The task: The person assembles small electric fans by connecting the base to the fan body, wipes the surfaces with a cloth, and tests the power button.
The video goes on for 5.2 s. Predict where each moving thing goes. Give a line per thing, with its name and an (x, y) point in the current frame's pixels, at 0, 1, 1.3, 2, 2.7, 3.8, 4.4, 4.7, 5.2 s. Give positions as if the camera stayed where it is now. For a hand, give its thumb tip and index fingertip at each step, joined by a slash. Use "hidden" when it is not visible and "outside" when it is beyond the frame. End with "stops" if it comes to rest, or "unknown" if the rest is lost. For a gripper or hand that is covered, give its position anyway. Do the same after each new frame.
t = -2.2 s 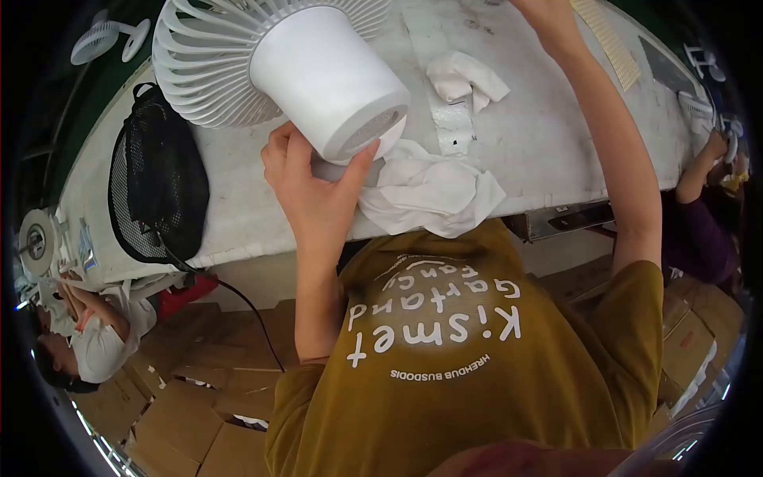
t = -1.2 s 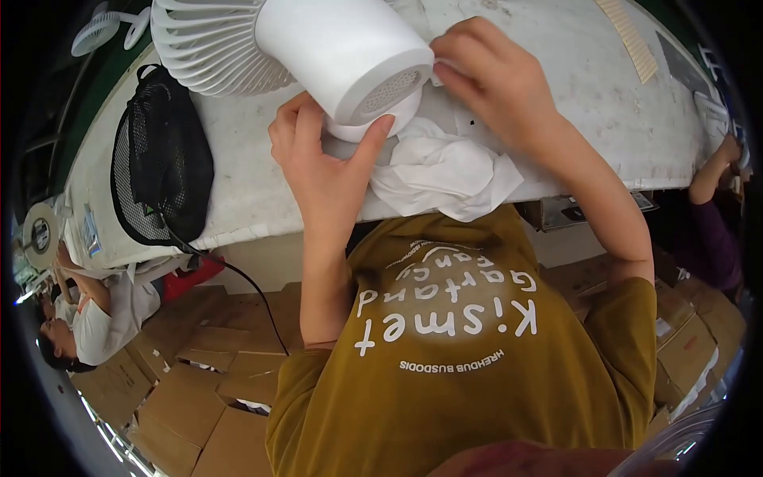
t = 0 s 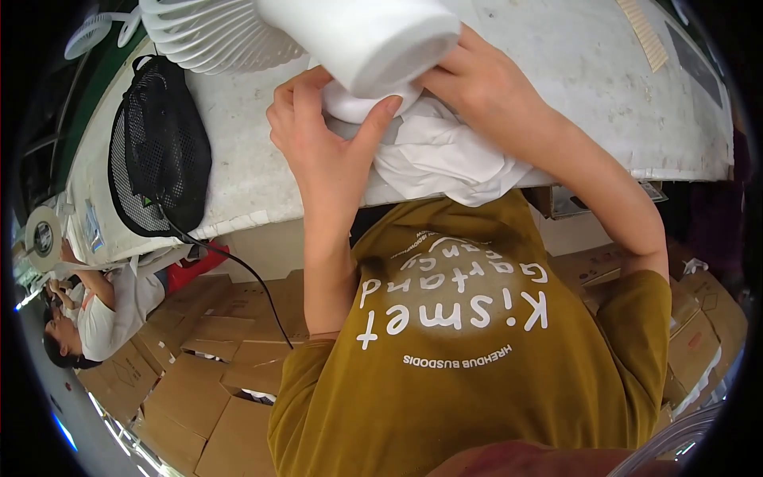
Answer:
white desk fan: (346, 43) (391, 30) outside (412, 12) outside (414, 22) (186, 110) (180, 137) (251, 80)
small white cloth: hidden (456, 57) (390, 46) (430, 38) (409, 42) outside outside stops
left hand: (397, 104)/(339, 75) (414, 98)/(351, 61) (442, 90)/(325, 40) (435, 90)/(322, 39) (444, 90)/(323, 41) (419, 109)/(327, 54) (350, 148)/(320, 72) (384, 208)/(331, 98) (416, 131)/(371, 63)
right hand: (434, 86)/(407, 66) (462, 63)/(432, 46) (440, 51)/(395, 50) (469, 55)/(439, 27) (458, 57)/(410, 50) (493, 19)/outside (453, 154)/(430, 49) (478, 181)/(448, 44) (437, 106)/(431, 22)

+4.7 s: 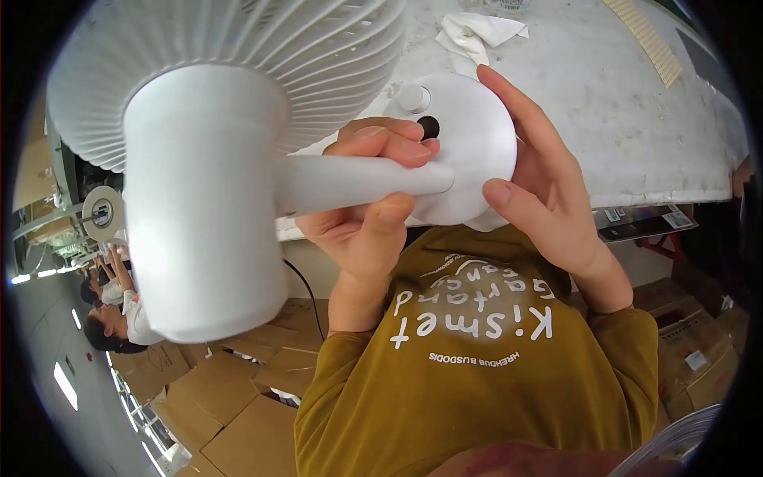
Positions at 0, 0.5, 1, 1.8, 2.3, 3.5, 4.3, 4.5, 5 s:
white desk fan: (256, 149) (312, 111) (250, 116) (255, 53) (296, 42) (304, 74) (288, 149) (293, 155) (295, 160)
left hand: (402, 215)/(366, 131) (446, 159)/(404, 102) (398, 160)/(359, 110) (348, 93)/(314, 60) (411, 101)/(367, 57) (433, 131)/(389, 81) (454, 172)/(442, 138) (463, 183)/(455, 148) (441, 182)/(426, 147)
right hand: (494, 201)/(470, 82) (470, 138)/(461, 62) (562, 107)/(550, 61) (626, 35)/(625, 31) (655, 57)/(653, 49) (659, 63)/(657, 56) (648, 56)/(646, 51) (645, 52)/(645, 48) (643, 53)/(643, 46)

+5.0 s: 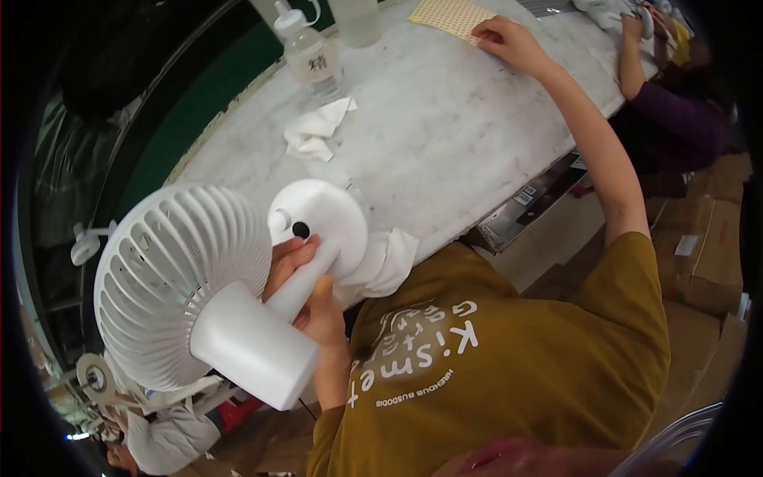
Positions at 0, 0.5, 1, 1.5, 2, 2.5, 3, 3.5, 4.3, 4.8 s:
white desk fan: (232, 298) (230, 275) (227, 266) (220, 262) (222, 260) (228, 244) (235, 248) (239, 310) (238, 280) (361, 109)
tiny red sticker: hidden hidden hidden hidden hidden hidden (379, 179) (323, 222) (322, 212) (465, 164)
left hand: (333, 271)/(314, 250) (319, 264)/(290, 237) (320, 256)/(293, 228) (320, 253)/(297, 226) (310, 255)/(281, 231) (319, 242)/(287, 219) (338, 244)/(294, 219) (334, 260)/(301, 245) (332, 241)/(300, 225) (431, 187)/(418, 154)
right hand: (483, 41)/(480, 34) (479, 34)/(478, 33) (489, 35)/(488, 33) (448, 94)/(447, 95) (490, 32)/(487, 32) (496, 36)/(496, 36) (391, 181)/(393, 179) (342, 219)/(344, 220) (357, 165)/(337, 130) (420, 176)/(406, 86)

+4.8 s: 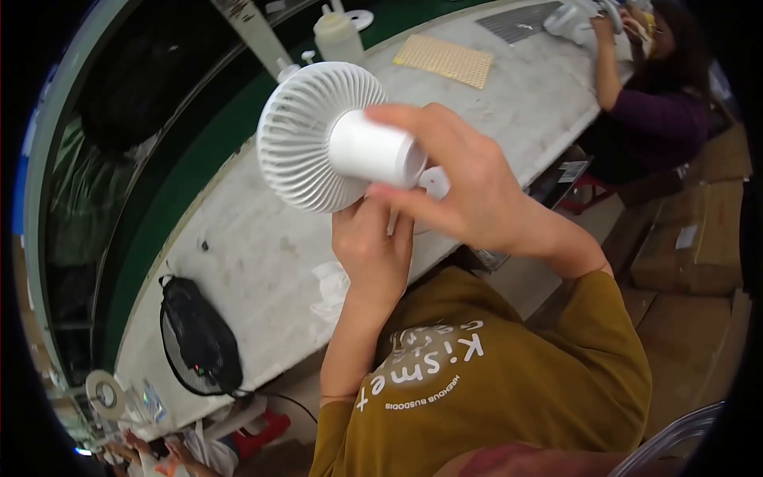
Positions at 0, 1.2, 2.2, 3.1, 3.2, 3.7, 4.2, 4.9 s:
white desk fan: (352, 145) (587, 42) stops
white desk fan: (348, 14) (348, 14) outside (272, 230) (281, 226) (257, 234) (320, 222) (323, 216)
large white cloth: (331, 292) (346, 256) (345, 229) stops
left hand: (413, 207)/(398, 178) (331, 288)/(323, 276) (318, 264)/(312, 248) (228, 278)/(272, 230) (234, 278)/(277, 235) (271, 270)/(278, 232) (374, 308)/(250, 243) (360, 311)/(300, 232)
right hand: (394, 193)/(375, 123) (596, 64)/(610, 55) outside (416, 139)/(409, 83) (385, 158)/(375, 94) (443, 123)/(423, 102) (503, 92)/(463, 84) (492, 85)/(468, 82)

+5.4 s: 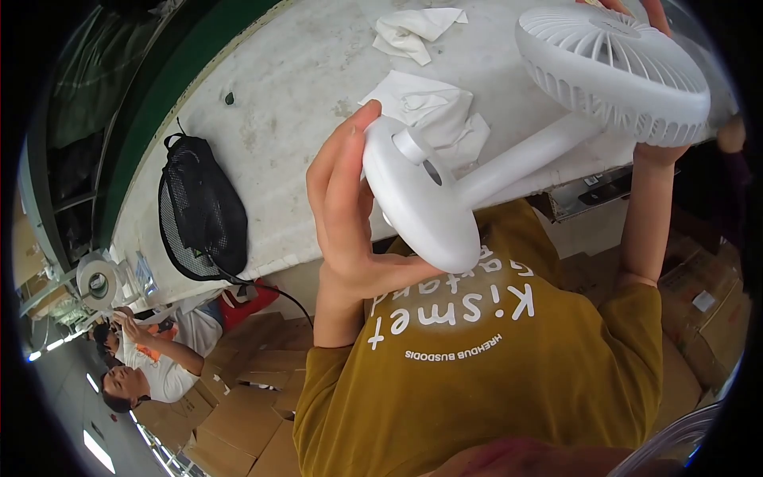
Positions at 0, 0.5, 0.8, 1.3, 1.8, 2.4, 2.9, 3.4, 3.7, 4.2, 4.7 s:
white desk fan: (548, 134) (483, 83) (374, 60) (247, 128) (284, 97) (228, 114) (234, 90) (216, 142) (218, 98) (261, 108) (260, 93)
large white cloth: (435, 117) (435, 117) (435, 117) (435, 117) (435, 117) (435, 117) (251, 229) (354, 127) (353, 174) (448, 110) (424, 68)
left hand: (472, 238)/(369, 110) (418, 168)/(354, 192) (399, 179)/(252, 167) (291, 214)/(365, 129) (290, 172)/(411, 169) (240, 129)/(262, 99) (278, 122)/(289, 106) (211, 193)/(227, 129) (253, 132)/(281, 100) (307, 141)/(304, 101) (317, 120)/(304, 74)
right hand: (677, 80)/(656, 36) (680, 58)/outside unknown

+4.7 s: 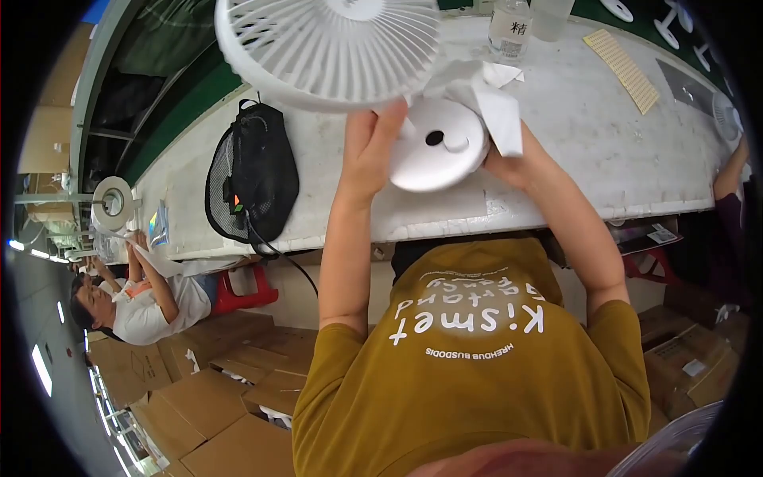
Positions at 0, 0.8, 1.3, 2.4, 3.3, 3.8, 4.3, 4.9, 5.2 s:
white desk fan: (370, 78) (417, 65) (388, 69) (396, 59) (405, 69) (398, 74) (425, 74) (387, 61) (377, 66)
large white cloth: (486, 101) (441, 143) (464, 138) (381, 116) (436, 148) (527, 22) (550, 23) (492, 22) (497, 23)
left hand: (406, 112)/(404, 78) (416, 140)/(381, 74) (379, 130)/(422, 124) (433, 190)/(359, 123) (427, 161)/(349, 124) (407, 205)/(348, 124) (436, 212)/(339, 105) (306, 141)/(384, 111) (319, 136)/(389, 116)
right hand: (457, 108)/(440, 107) (394, 109)/(382, 82) (407, 117)/(397, 99) (374, 93)/(363, 87) (386, 171)/(415, 163) (504, 67)/outside (485, 21)/outside (454, 5)/outside outside

